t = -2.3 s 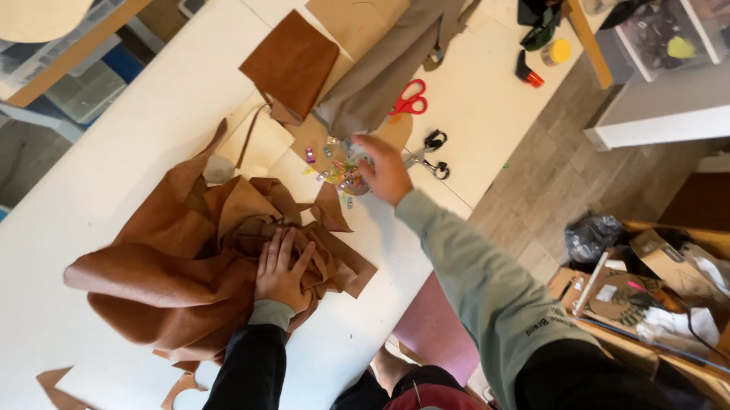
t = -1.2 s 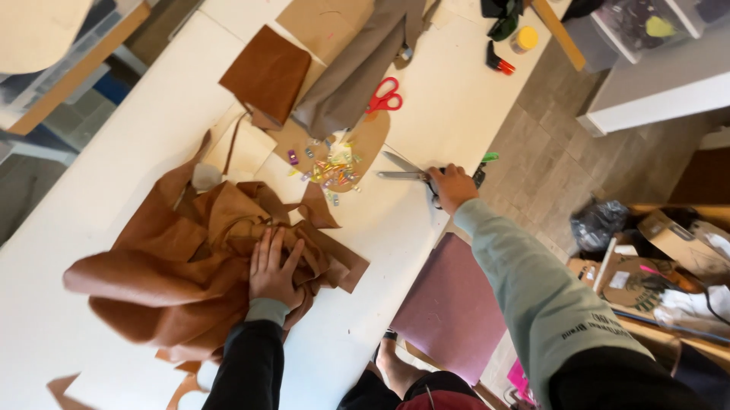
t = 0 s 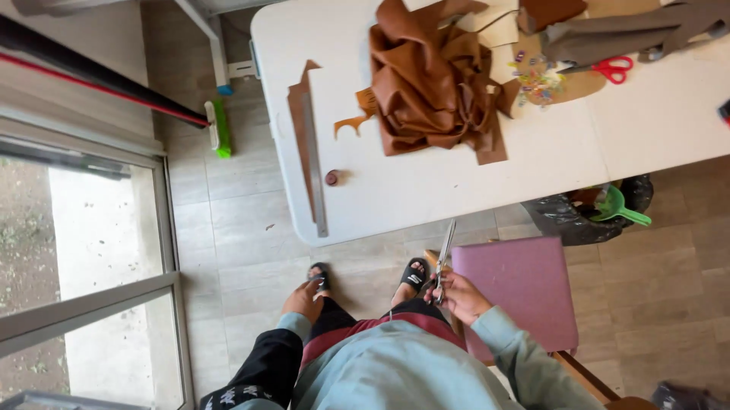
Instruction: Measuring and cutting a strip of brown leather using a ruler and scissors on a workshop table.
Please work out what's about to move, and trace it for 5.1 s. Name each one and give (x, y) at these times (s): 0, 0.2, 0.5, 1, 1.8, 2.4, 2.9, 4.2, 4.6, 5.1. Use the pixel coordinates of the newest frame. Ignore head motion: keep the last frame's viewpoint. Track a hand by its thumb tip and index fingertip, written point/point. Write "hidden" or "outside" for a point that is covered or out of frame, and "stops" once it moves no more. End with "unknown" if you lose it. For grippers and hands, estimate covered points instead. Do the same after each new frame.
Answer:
large metal scissors with black handles: (441, 264) (402, 255) (304, 272) (307, 259) (423, 208) (413, 215) (418, 212) (423, 223) (433, 296) (462, 304)
long tapered brown leather strip: (300, 131) (300, 131) (300, 131) (300, 131) (308, 132) (325, 130) (324, 144) (284, 123) (266, 70) (449, 185)
steel ruler: (314, 165) (314, 165) (314, 165) (314, 165) (318, 150) (321, 141) (307, 152) (344, 132) stops
left hand: (321, 296)/(322, 277) (279, 323)/(281, 309) (194, 365)/(191, 355) (233, 291)/(234, 277) (328, 175)/(317, 167) (324, 169)/(316, 155) (314, 163)/(311, 162) (264, 127)/(255, 116) (263, 55)/(260, 35) (434, 177)/(439, 165)
right hand: (434, 292)/(433, 278) (396, 278)/(398, 270) (300, 290)/(307, 280) (297, 284)/(313, 277) (416, 232)/(426, 231) (404, 238)/(414, 237) (407, 235)/(415, 232) (407, 243)/(422, 241) (409, 312)/(420, 318) (439, 317)/(448, 318)

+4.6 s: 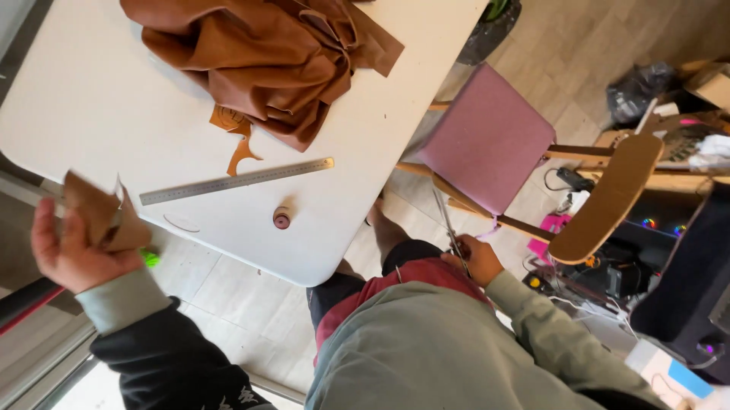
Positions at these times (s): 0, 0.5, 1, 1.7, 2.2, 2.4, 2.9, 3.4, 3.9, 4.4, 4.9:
large metal scissors with black handles: (449, 230) (466, 209) (465, 190) (377, 74) (447, 13) (461, 17) (393, 2) (398, 66) (402, 124) (391, 127) (434, 86)
long tapered brown leather strip: (100, 214) (393, 125) (371, 160) (363, 169) (351, 176) (352, 176) (356, 169) (348, 175) (344, 182) (362, 181) (377, 145)
wide angular brown leather offcut: (378, 46) (378, 46) (378, 46) (375, 37) (390, 31) (412, 17) (418, 1) outside outside stops
left hand: (81, 217)/(46, 204) (359, 137)/(352, 121) (338, 200)/(335, 158) (340, 216)/(325, 187) (332, 233)/(317, 203) (334, 230)/(319, 202) (322, 222)/(330, 192) (334, 239)/(317, 208) (320, 237)/(315, 209) (329, 229)/(315, 203) (311, 193)/(298, 179)
right hand: (443, 257)/(453, 250) (462, 231)/(466, 223) (461, 213)/(464, 204) (395, 94)/(386, 65) (454, 40)/(460, 8) (452, 42)/(468, 16) (389, 21)/(400, 7) unknown

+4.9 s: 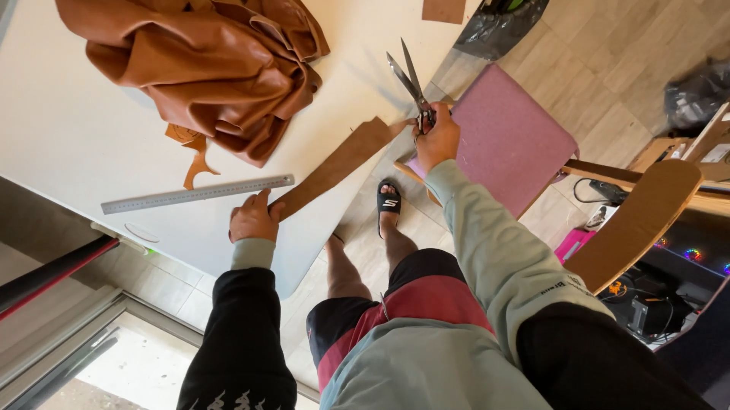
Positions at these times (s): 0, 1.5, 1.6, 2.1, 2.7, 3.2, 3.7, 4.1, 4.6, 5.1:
large metal scissors with black handles: (419, 97) (431, 216) (426, 213) (410, 179) (411, 189) (408, 183) (394, 182) (415, 191) (475, 262) (454, 296)
long tapered brown leather strip: (336, 167) (333, 173) (331, 174) (331, 178) (326, 180) (324, 182) (316, 187) (317, 198) (361, 130) (405, 63)
left hand: (282, 206)/(269, 190) (370, 152)/(385, 167) (377, 153)/(384, 168) (388, 161)/(395, 181) (387, 161)/(395, 181) (389, 163)/(395, 186) (378, 175)/(382, 199) (365, 201)/(355, 221) unknown
right hand: (414, 128)/(427, 109) (431, 238)/(427, 225) (427, 232)/(422, 221) (406, 198)/(404, 187) (411, 205)/(411, 202) (408, 198)/(407, 196) (397, 199)/(398, 196) (403, 195)/(425, 224) (465, 285)/(468, 288) (434, 318)/(440, 316)

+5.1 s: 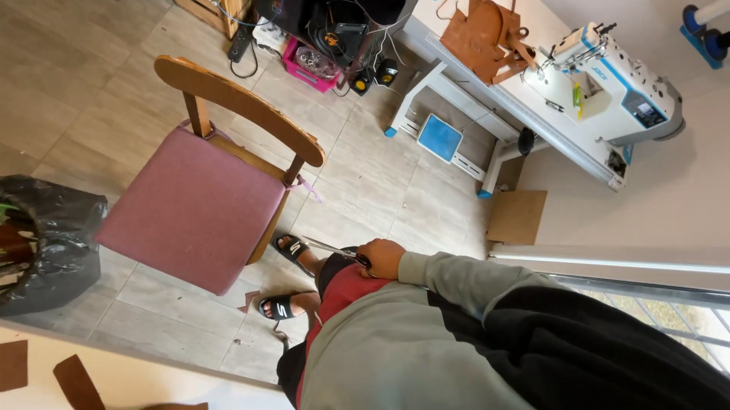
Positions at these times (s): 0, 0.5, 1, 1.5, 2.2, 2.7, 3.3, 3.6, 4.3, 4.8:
large metal scissors with black handles: (339, 251) (313, 268) (285, 303) (280, 282) (284, 282) (288, 327) (272, 354) (270, 356) (278, 343) (278, 346)
long tapered brown leather strip: (80, 385) outside (158, 407) outside (149, 391) (168, 379) (185, 376) (192, 373) (194, 383) (197, 382)
left hand: (209, 389)/(200, 379) outside outside outside (235, 361)/(235, 362) (247, 354)/(247, 354) (250, 360)/(247, 362) (254, 360)/(251, 362) (251, 376)/(249, 377) (251, 366)/(248, 375)
right hand: (361, 270)/(360, 259) (337, 276)/(331, 265) (302, 306)/(296, 295) (304, 285)/(295, 276) (308, 286)/(300, 277) (310, 330)/(304, 323) (294, 361)/(293, 353) (291, 363)/(289, 356) (296, 349)/(295, 342) (295, 353)/(298, 344)

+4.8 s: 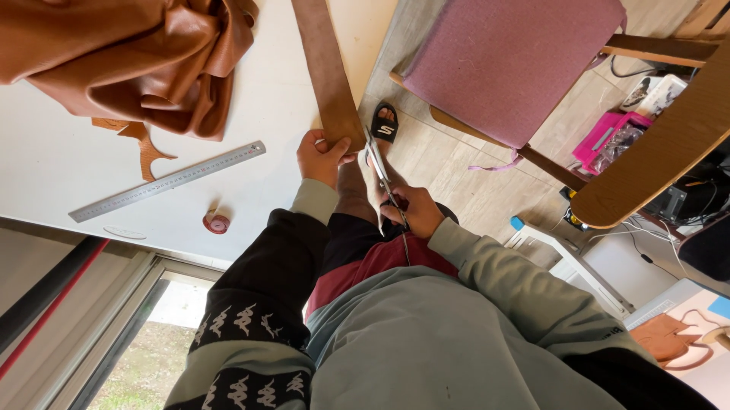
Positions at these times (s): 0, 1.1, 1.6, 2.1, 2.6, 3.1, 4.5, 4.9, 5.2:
long tapered brown leather strip: (327, 75) (313, 81) (314, 86) (334, 87) (338, 90) (338, 93) (341, 101) (339, 98) (341, 94)
left hand: (348, 141)/(333, 134) (312, 158)/(307, 149) (310, 154)/(305, 148) (356, 157)/(349, 153) (363, 156)/(357, 157) (364, 159)/(358, 159) (360, 158)/(353, 162) (359, 155)/(354, 157) (363, 141)/(352, 143)
right hand: (381, 207)/(383, 203) (386, 205)/(387, 197) (382, 208)/(383, 200) (381, 213)/(384, 208) (374, 210)/(382, 207) (371, 211)/(375, 205) stops

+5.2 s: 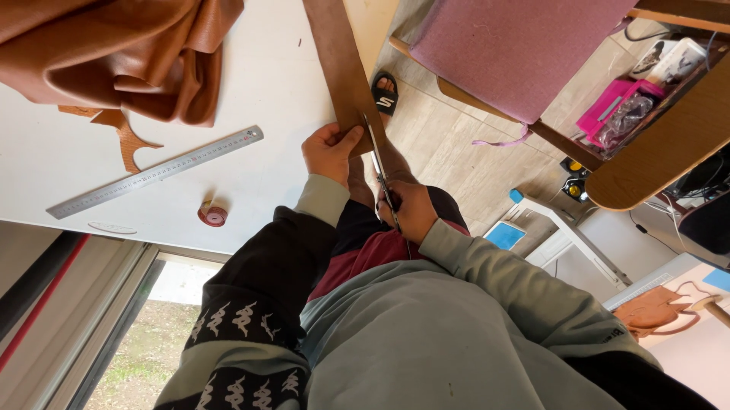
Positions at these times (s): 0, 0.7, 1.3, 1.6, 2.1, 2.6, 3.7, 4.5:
large metal scissors with black handles: (380, 171) (378, 163) (375, 165) (373, 155) (374, 155) (372, 157) (365, 146) (358, 132)
long tapered brown leather strip: (343, 71) (342, 73) (341, 72) (342, 71) (341, 70) (339, 63) (336, 54) (337, 47)
left hand: (369, 124)/(357, 125) (370, 130)/(355, 130) (361, 116)/(348, 114) (365, 124)/(352, 120) (365, 125)/(352, 120) (354, 106)/(340, 103) (347, 94)/(334, 89) (350, 104)/(337, 99)
right hand: (374, 200)/(382, 198) (376, 192)/(382, 193) (376, 192)/(380, 196) (369, 185)/(377, 188) (374, 185)/(377, 188) (371, 185)/(376, 190) (360, 175)/(365, 177) (349, 167)/(348, 165)

